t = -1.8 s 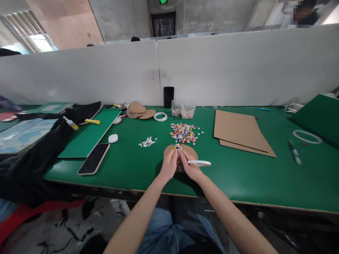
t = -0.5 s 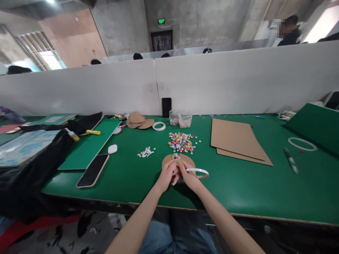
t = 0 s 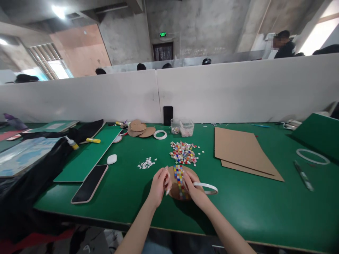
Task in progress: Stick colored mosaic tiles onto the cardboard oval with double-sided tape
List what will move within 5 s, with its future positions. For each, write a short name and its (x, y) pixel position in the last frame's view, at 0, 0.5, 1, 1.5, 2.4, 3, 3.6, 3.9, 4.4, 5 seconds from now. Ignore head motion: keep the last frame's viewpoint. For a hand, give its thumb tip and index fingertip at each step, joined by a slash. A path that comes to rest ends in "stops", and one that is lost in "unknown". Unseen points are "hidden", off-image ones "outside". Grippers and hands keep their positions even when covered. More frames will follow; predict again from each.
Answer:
white double-sided tape roll: (206, 188) (197, 170) (202, 174) (202, 176) stops
left hand: (167, 167)/(166, 178) (151, 150)/(150, 159) (155, 152)/(153, 157) (150, 153)/(145, 159) (149, 156)/(143, 161) (149, 157)/(147, 158) (148, 153)/(152, 154) (149, 154)/(152, 153) stops
right hand: (184, 173)/(180, 177) (176, 164)/(178, 173) (182, 166)/(179, 167) (180, 170)/(177, 170) (180, 169)/(177, 169) (180, 169)/(176, 170) (180, 169)/(176, 173) stops

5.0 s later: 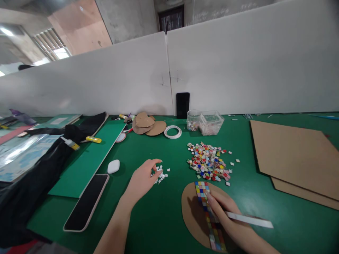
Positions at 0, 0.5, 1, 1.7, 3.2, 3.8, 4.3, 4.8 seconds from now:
white double-sided tape roll: (249, 220) (250, 220) (250, 220) (250, 221) (250, 221) (249, 221) (240, 217) (237, 217)
left hand: (161, 169)/(162, 163) (160, 167)/(162, 163) (161, 167)/(159, 174) (159, 166)/(162, 161) (161, 164)/(167, 160) (168, 167)/(169, 171) (203, 204)/(191, 203) (207, 196)/(204, 206)
right hand: (208, 199)/(201, 200) (207, 198)/(203, 204) (207, 198)/(206, 209) (208, 200)/(203, 204) (206, 199)/(206, 210) (206, 198)/(211, 212) (202, 205)/(202, 219) (215, 208)/(224, 248)

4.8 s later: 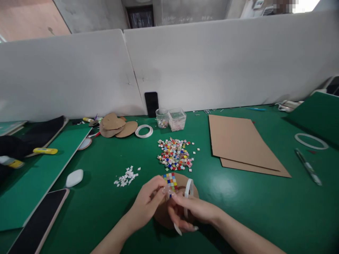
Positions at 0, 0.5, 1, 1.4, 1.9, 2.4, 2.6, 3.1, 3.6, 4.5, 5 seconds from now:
white double-sided tape roll: (189, 198) (174, 210) (164, 202) (156, 192) (162, 195) (172, 187) (170, 188) (169, 186) (166, 184) (165, 188) (163, 186)
left hand: (167, 187)/(166, 196) (168, 198)/(170, 209) (159, 183)/(157, 195) (149, 174)/(144, 189) (153, 176)/(154, 188) (151, 178)/(153, 169) (158, 188)/(163, 171) (157, 193)/(164, 173) (154, 184)/(156, 175) (152, 175)/(149, 180) (151, 173)/(159, 179)
right hand: (171, 195)/(179, 227) (168, 223)/(174, 241) (177, 172)/(169, 191) (183, 165)/(175, 182) (170, 193)/(167, 212) (173, 188)/(164, 198) (171, 189)/(162, 200) (167, 197)/(155, 194) (171, 188)/(168, 196) (169, 194)/(167, 203) (170, 195)/(167, 202)

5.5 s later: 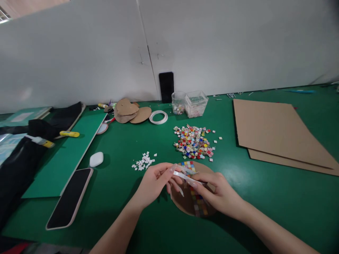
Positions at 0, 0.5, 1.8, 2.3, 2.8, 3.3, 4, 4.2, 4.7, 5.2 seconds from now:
white double-sided tape roll: (184, 176) (185, 176) (211, 166) (214, 177) (210, 176) (215, 173) (209, 172) stops
left hand: (176, 167)/(184, 169) (178, 169)/(183, 172) (178, 149)/(179, 143) (209, 177)/(202, 158) (198, 174)/(191, 171) (203, 185)/(203, 190) (198, 182)/(198, 185) (197, 182)/(198, 188) (197, 185)/(198, 191) (197, 190)/(196, 191)
right hand: (191, 183)/(189, 192) (191, 183)/(189, 191) (211, 172)/(211, 183) (205, 173)/(211, 199) (207, 170)/(208, 193) (206, 169)/(208, 186) (201, 167)/(205, 183) (200, 168)/(203, 184) (202, 170)/(200, 184) (201, 171)/(197, 186)

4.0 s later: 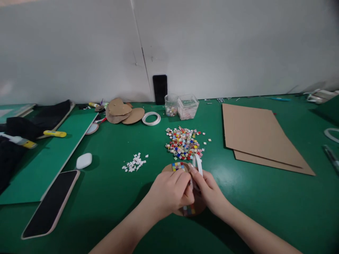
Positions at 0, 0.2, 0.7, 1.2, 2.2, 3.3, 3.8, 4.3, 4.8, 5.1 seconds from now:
white double-sided tape roll: (197, 172) (196, 172) (197, 173) (197, 173) (196, 174) (196, 173) (194, 174) (191, 179) (192, 177) (193, 175)
small white mosaic tile: hidden hidden hidden hidden hidden hidden (188, 176) (192, 180) (192, 178) (190, 183)
left hand: (186, 182)/(187, 186) (186, 182)/(186, 188) (186, 185)/(186, 190) (185, 190)/(184, 191) (187, 190)/(186, 194) (184, 186)/(183, 192) (181, 183)/(179, 188) (143, 163)/(141, 170) (148, 154)/(146, 164) (197, 199)/(177, 189)
right hand: (189, 167)/(193, 183) (189, 168)/(191, 184) (190, 170)/(188, 184) (190, 171)/(186, 186) (191, 172)/(184, 182) (188, 171)/(185, 184) (191, 170)/(198, 189) (191, 172)/(196, 193) (191, 171)/(193, 190) (191, 176)/(189, 193)

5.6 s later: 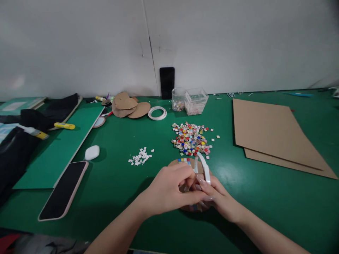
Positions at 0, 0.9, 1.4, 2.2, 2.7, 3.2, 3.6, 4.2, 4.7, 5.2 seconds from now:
white double-sided tape roll: (203, 171) (202, 175) (201, 174) (201, 172) (204, 172) (216, 169) (218, 166) (222, 158) (217, 158) (218, 158)
small white mosaic tile: (199, 180) (201, 182) (200, 184) (200, 180) (198, 177) (197, 173) (196, 170) stops
left hand: (205, 195)/(184, 190) (187, 160)/(185, 166) (201, 170)/(193, 171) (197, 171)/(190, 167) (186, 158)/(183, 176) (199, 169)/(196, 181) (189, 161)/(185, 175) (181, 175)/(179, 186) (182, 174)/(180, 181) (179, 176)/(178, 179)
right hand: (198, 179)/(190, 194) (201, 175)/(201, 195) (201, 176)/(202, 199) (201, 172)/(200, 194) (198, 174)/(201, 192) (195, 176)/(204, 190) (200, 168)/(204, 184) (209, 156)/(206, 171) (205, 155)/(203, 170) (204, 155)/(203, 170)

